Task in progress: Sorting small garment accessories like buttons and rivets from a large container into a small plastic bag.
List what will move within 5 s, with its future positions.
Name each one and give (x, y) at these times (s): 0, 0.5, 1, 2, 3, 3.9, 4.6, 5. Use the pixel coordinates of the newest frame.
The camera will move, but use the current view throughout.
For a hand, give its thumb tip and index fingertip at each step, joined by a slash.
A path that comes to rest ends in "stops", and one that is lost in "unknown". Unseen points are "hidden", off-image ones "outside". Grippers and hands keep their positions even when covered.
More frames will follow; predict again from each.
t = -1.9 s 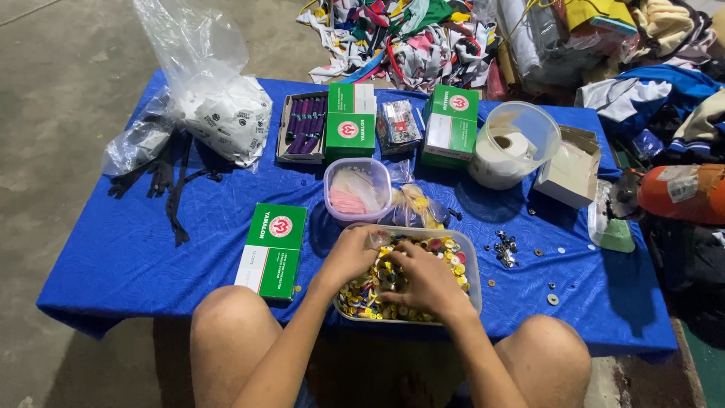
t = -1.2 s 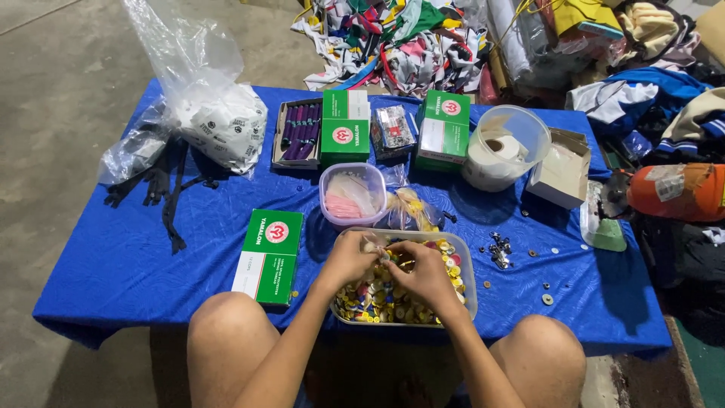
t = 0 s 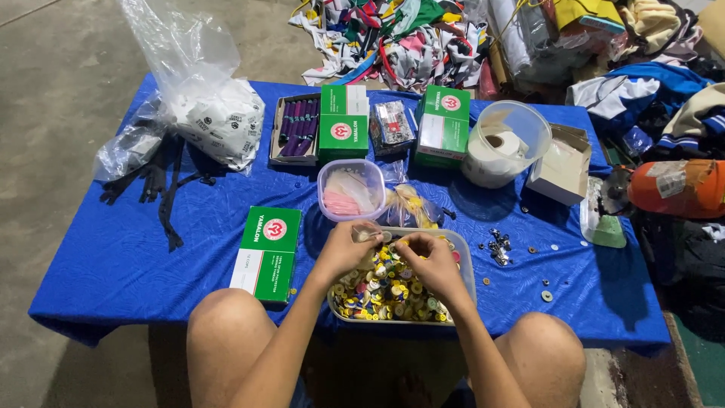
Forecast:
small clear plastic bag of pale buttons: (369, 237) (369, 245) (371, 242) (371, 242) (370, 239) (379, 247) stops
left hand: (387, 241)/(383, 229) (375, 250)/(379, 241) (386, 251)/(387, 243) (375, 249)/(375, 245) (369, 247)/(375, 239) (386, 253)/(386, 245) (387, 256)/(396, 236) (386, 259)/(396, 239)
right hand: (396, 244)/(394, 242) (387, 278)/(385, 271) (392, 256)/(388, 244) (394, 248)/(394, 244) (401, 254)/(407, 250) (406, 252)/(400, 241) (400, 249)/(399, 240) (397, 244)/(395, 234)

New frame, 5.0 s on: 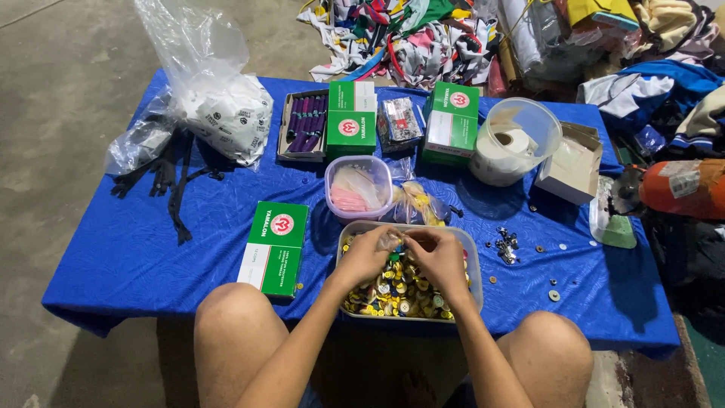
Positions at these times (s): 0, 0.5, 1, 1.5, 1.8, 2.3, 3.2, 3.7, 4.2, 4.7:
left hand: (393, 255)/(403, 235) (399, 241)/(400, 228) (391, 254)/(395, 238) (394, 253)/(402, 234) (395, 255)/(402, 238) (389, 235)/(390, 228) (396, 243)/(399, 233) (394, 245)/(397, 238) (385, 247)/(385, 235) (399, 244)/(398, 236)
right hand: (404, 240)/(402, 230) (410, 236)/(409, 223) (405, 234)/(407, 219) (405, 240)/(391, 225) (402, 242)/(390, 222) (423, 248)/(419, 241) (401, 247)/(405, 229) (408, 240)/(406, 231) (421, 250)/(414, 236) (406, 249)/(399, 240)

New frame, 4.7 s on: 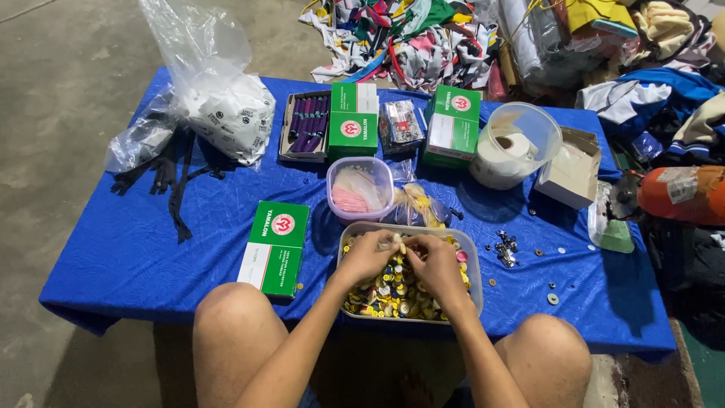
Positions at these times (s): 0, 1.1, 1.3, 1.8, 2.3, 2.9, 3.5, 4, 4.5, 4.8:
small clear plastic bag of pale buttons: (387, 244) (388, 244) (392, 243) (391, 247) (389, 249) (386, 245) (377, 236) (346, 204) (396, 236) (397, 230)
left hand: (400, 246)/(399, 238) (397, 250)/(402, 242) (394, 252)/(400, 237) (394, 261)/(395, 249) (401, 267)/(395, 256) (403, 258)/(407, 239) (389, 242)/(386, 236) (357, 199)/(354, 195) (407, 245)/(403, 234) (410, 250)/(392, 222)
right hand: (406, 251)/(400, 242) (399, 244)/(399, 236) (408, 236)/(408, 229) (398, 244)/(398, 239) (399, 250)/(396, 246) (394, 251)/(386, 242) (404, 247)/(405, 241) (402, 252)/(399, 246) (409, 235)/(404, 227) (411, 233)/(411, 228)

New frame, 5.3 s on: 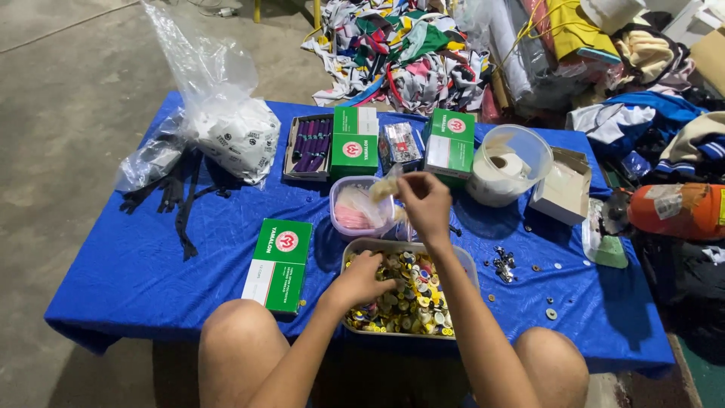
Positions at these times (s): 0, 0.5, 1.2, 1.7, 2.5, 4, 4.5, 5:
small clear plastic bag of pale buttons: (385, 186) (382, 201) (417, 211) (425, 208) stops
small empty clear zip bag: hidden hidden hidden (394, 189) (404, 242) (393, 237) (405, 246) (412, 250)
left hand: (400, 282)/(385, 264) (402, 284)/(385, 263) (404, 283)/(388, 272) (393, 252)/(391, 256) (405, 259)/(405, 249) (389, 221)/(396, 229) (396, 244)/(397, 236) (409, 255)/(403, 251)
right hand: (396, 181)/(399, 177) (391, 191)/(396, 191) (423, 212)/(426, 212) (378, 204)/(383, 202) (409, 246)/(412, 246) (393, 275)/(394, 275) (409, 251)/(417, 236) (412, 255)/(413, 253)

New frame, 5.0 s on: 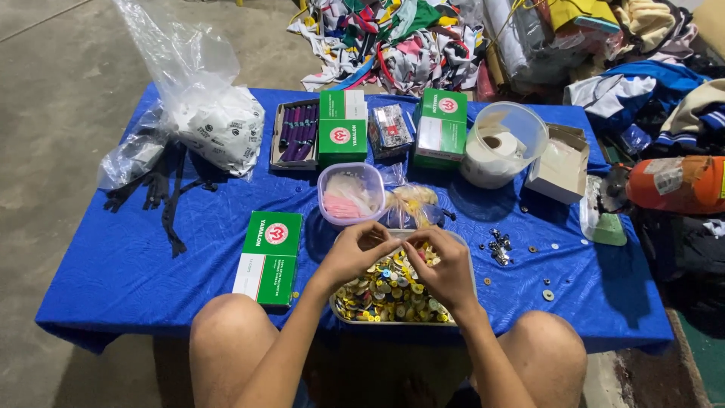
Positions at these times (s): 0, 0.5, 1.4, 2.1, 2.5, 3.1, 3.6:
small empty clear zip bag: (402, 240) (397, 249) (384, 246) (378, 245) (373, 240) (365, 236) (372, 233)
left hand: (400, 246)/(394, 241) (396, 245)/(403, 248) (399, 249)/(386, 241) (394, 253)/(381, 248) (386, 241)/(381, 241) (376, 236)/(370, 242) (379, 228)/(381, 233)
right hand: (402, 245)/(403, 243) (397, 259)/(403, 258) (390, 261)/(389, 247) (408, 267)/(399, 256) (405, 275)/(400, 264) (390, 278)/(391, 257) (388, 297)/(391, 254)

